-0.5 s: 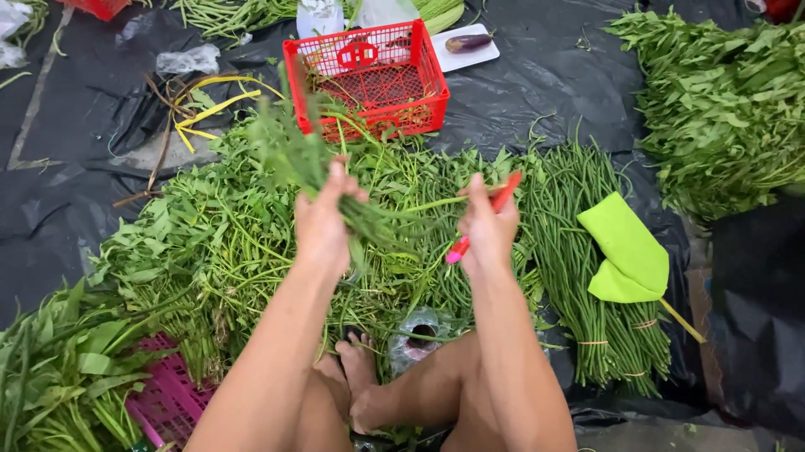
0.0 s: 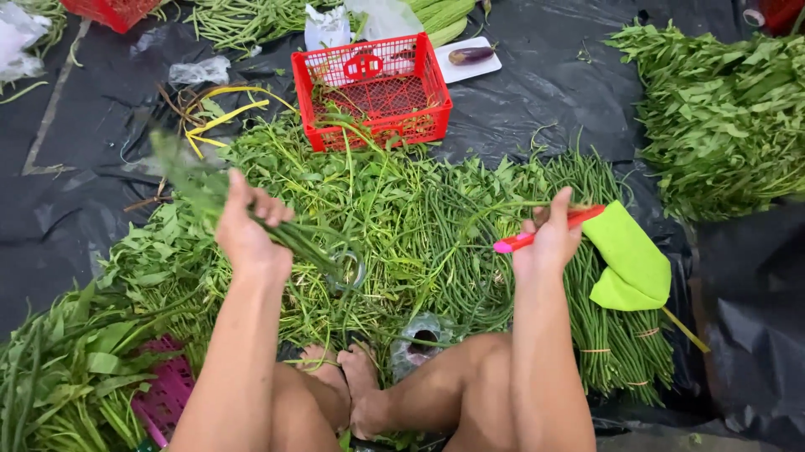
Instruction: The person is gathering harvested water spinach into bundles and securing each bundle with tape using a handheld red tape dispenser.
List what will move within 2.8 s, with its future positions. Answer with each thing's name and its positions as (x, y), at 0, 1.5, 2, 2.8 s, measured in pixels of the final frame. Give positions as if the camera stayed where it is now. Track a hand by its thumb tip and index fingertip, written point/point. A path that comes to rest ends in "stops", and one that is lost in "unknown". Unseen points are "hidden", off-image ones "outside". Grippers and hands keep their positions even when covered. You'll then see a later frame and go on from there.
bunch of water spinach: (241, 208) (371, 179) (390, 186) (396, 192)
red handheld tool with pink tip: (548, 229) (428, 218) (420, 220) (433, 216)
left hand: (226, 172)/(246, 203) (383, 182)/(390, 170) (409, 173)/(416, 187) (414, 187)/(405, 199)
right hand: (570, 185)/(564, 204) (395, 224)/(401, 211) (394, 233)/(401, 227) (394, 231)/(412, 227)

